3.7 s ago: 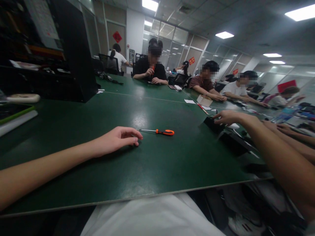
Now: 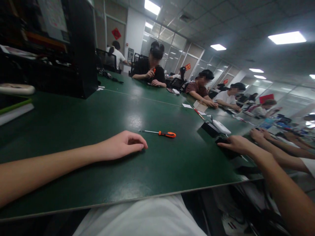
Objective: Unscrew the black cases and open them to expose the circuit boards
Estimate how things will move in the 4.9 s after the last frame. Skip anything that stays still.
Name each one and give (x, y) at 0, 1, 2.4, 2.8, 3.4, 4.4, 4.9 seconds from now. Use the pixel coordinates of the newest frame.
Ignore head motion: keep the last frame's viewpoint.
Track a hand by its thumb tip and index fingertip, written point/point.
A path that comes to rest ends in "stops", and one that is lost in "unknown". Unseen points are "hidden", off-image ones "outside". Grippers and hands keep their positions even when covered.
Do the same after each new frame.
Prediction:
orange and black screwdriver: (160, 133) hidden (170, 118) (181, 127) (175, 128) hidden (169, 127)
black case with green circuit board: (228, 147) (140, 144) (150, 151) (151, 151) (149, 151) stops
flat black case lid: (229, 144) (139, 141) (150, 149) (151, 149) (149, 148) stops
left hand: (146, 147)/(148, 149) (146, 153)/(150, 139) (157, 157)/(162, 143) (158, 156)/(162, 143) (158, 155)/(157, 145) (157, 155)/(155, 144) (154, 155)/(155, 143)
right hand: (218, 143)/(229, 147) (140, 157)/(146, 143) (176, 114)/(172, 106) (192, 114)/(190, 112) (182, 123)/(173, 118) unknown

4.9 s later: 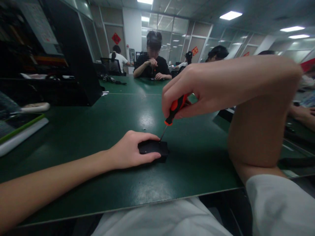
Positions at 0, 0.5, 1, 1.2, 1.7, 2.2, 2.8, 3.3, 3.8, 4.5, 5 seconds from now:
orange and black screwdriver: (169, 121) (165, 117) (165, 118) (165, 117) (166, 115) (165, 115) (167, 117) (166, 118) (156, 125) (153, 126) (151, 127)
left hand: (159, 155)/(160, 141) (152, 158)/(157, 143) (153, 157)/(157, 142) (155, 155)/(158, 141) (153, 156)/(156, 143) (153, 156)/(156, 143) (153, 156)/(156, 143) (153, 156)/(156, 143) (153, 157)/(157, 143) (154, 144)/(157, 149) (154, 145)/(157, 149)
right hand: (173, 118)/(165, 113) (161, 114)/(152, 107) (161, 116)/(152, 112) (163, 119)/(154, 111) (163, 112)/(152, 104) (165, 114)/(154, 108) (161, 114)/(154, 110) (162, 115)/(158, 112) (154, 121)/(150, 122) (147, 126)/(144, 111) (149, 125)/(146, 110)

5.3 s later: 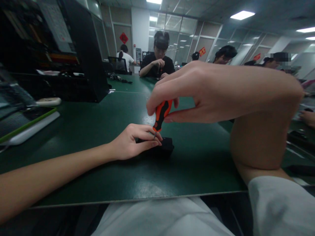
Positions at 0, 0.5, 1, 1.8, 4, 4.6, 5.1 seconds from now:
orange and black screwdriver: (158, 125) (157, 123) (158, 124) (158, 127) hidden (188, 135) (186, 138)
black case with green circuit board: (157, 147) (156, 147) (156, 147) (156, 147) (151, 146) stops
flat black case lid: (158, 144) (156, 143) (156, 143) (156, 143) (151, 143) stops
left hand: (159, 144)/(161, 148) (156, 136)/(159, 140) (157, 138)/(156, 140) (157, 140)/(155, 140) (151, 152)/(158, 141) stops
right hand: (164, 120)/(151, 113) (162, 116)/(152, 112) (164, 116)/(151, 112) (155, 127)/(159, 123) unknown

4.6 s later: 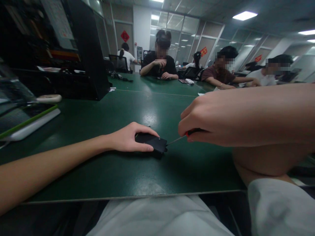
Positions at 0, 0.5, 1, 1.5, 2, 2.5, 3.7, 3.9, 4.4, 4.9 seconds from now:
orange and black screwdriver: (188, 134) (187, 137) (186, 140) (186, 139) (181, 142) (175, 138) (168, 137) (168, 137) (170, 134) (171, 130)
flat black case lid: (151, 141) (151, 140) (151, 141) (152, 140) (152, 140) (151, 140) (152, 139) (152, 139) (151, 132) (147, 120)
left hand: (153, 150)/(159, 139) (153, 150)/(159, 139) (154, 150)/(160, 139) (153, 149)/(159, 139) (153, 148)/(159, 139) (154, 148)/(159, 136) (154, 146)/(160, 136) (154, 147)/(160, 136) (154, 136)/(159, 128) (144, 110)/(152, 129)

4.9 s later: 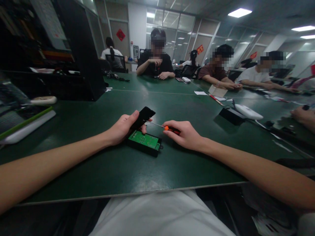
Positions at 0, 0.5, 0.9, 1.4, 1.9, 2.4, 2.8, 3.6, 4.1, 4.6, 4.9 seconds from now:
orange and black screwdriver: (167, 128) (164, 127) (159, 127) (155, 129) (151, 128) (151, 128) (151, 128) (151, 128) (151, 128) (151, 128) hidden
flat black case lid: (142, 119) (135, 114) (137, 115) (138, 115) (139, 116) (139, 116) (139, 115) (142, 117) (143, 117) (143, 116) (140, 114)
left hand: (139, 109)/(147, 127) (134, 104)/(143, 112) (140, 114)/(144, 112) (141, 116)/(144, 118) (141, 119)/(146, 115) (140, 121)/(146, 114) (143, 120)/(146, 113) (147, 124)/(149, 115) (148, 128)/(150, 120) (149, 122)/(149, 119) (143, 119)/(145, 117)
right hand: (165, 133)/(162, 128) (166, 132)/(162, 126) (165, 132)/(160, 127) (165, 134)/(160, 131) (164, 139)/(159, 135) (164, 140)/(158, 135) (166, 138)/(158, 134) (165, 149)/(157, 141) (163, 152)/(154, 142) (155, 160)/(153, 139) (139, 151)/(136, 130)

